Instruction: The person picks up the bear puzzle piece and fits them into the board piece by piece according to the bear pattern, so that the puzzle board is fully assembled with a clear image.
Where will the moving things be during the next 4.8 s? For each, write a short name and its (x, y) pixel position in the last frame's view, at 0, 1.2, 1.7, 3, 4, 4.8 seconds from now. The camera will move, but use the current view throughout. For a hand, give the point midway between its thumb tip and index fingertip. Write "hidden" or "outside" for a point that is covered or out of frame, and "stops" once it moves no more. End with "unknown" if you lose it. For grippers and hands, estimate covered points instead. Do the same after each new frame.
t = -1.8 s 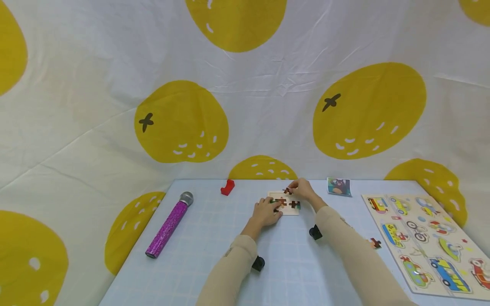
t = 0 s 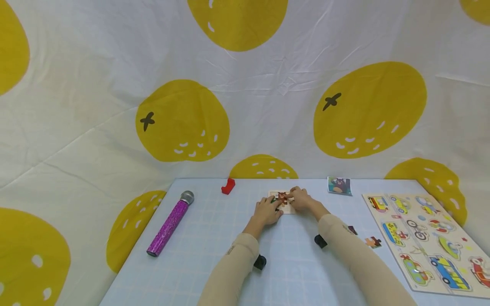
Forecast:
brown and dark teal puzzle piece: (291, 200) (295, 197) (297, 189) (296, 195) (290, 200) (288, 200)

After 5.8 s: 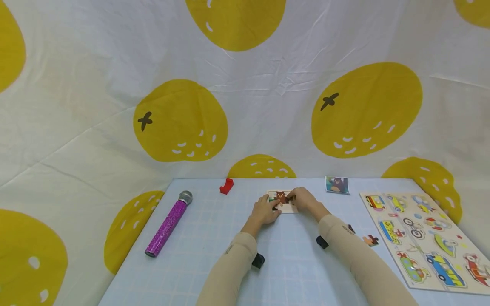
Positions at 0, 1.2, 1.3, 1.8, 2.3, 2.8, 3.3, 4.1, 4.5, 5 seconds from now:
purple corner puzzle piece: (351, 229) (351, 229) (351, 229) (351, 229) (351, 229) (351, 229) (351, 229) (349, 220) (329, 183) (314, 172)
right hand: (291, 203) (289, 203) (288, 203) (286, 206) (287, 206) (301, 204) (345, 218) (346, 219) (331, 183) (315, 170)

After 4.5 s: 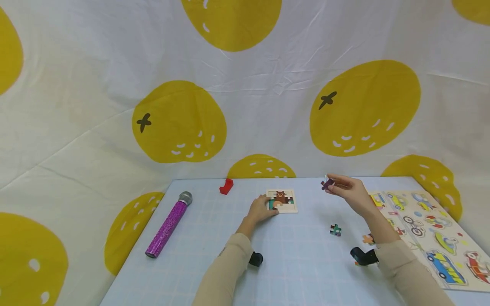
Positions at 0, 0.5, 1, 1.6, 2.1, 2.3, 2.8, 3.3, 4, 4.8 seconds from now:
purple corner puzzle piece: (327, 183) (313, 171) (305, 170) (295, 183) (290, 191) stops
right hand: (329, 183) (313, 170) (304, 168) (296, 181) (290, 191) (290, 191) (286, 196) stops

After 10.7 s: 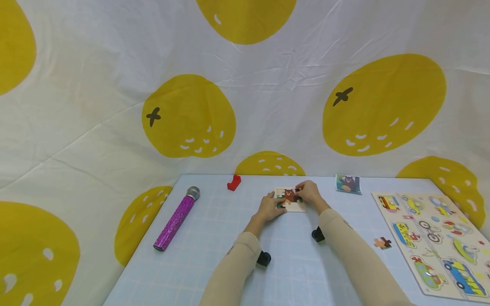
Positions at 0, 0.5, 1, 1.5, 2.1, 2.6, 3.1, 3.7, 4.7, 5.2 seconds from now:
teal puzzle piece: hidden hidden hidden (346, 231) (346, 231) (344, 233) (330, 200) (314, 173) (306, 168) (302, 194)
right hand: (296, 193) (296, 199) (298, 201) (315, 197) (352, 232) (348, 239) (332, 206) (317, 177) (309, 167) (305, 193)

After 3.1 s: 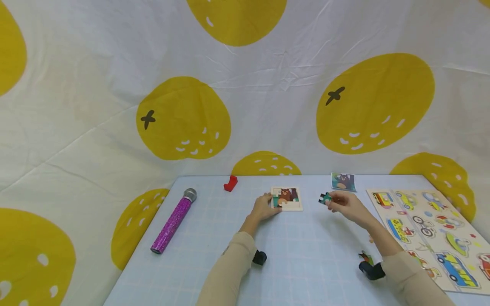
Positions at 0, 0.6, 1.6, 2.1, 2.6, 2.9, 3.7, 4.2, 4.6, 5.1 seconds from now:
teal puzzle piece: (325, 198) (308, 172) (301, 167) (298, 193) (295, 202) stops
right hand: (327, 204) (312, 175) (303, 165) (301, 192) (297, 204) stops

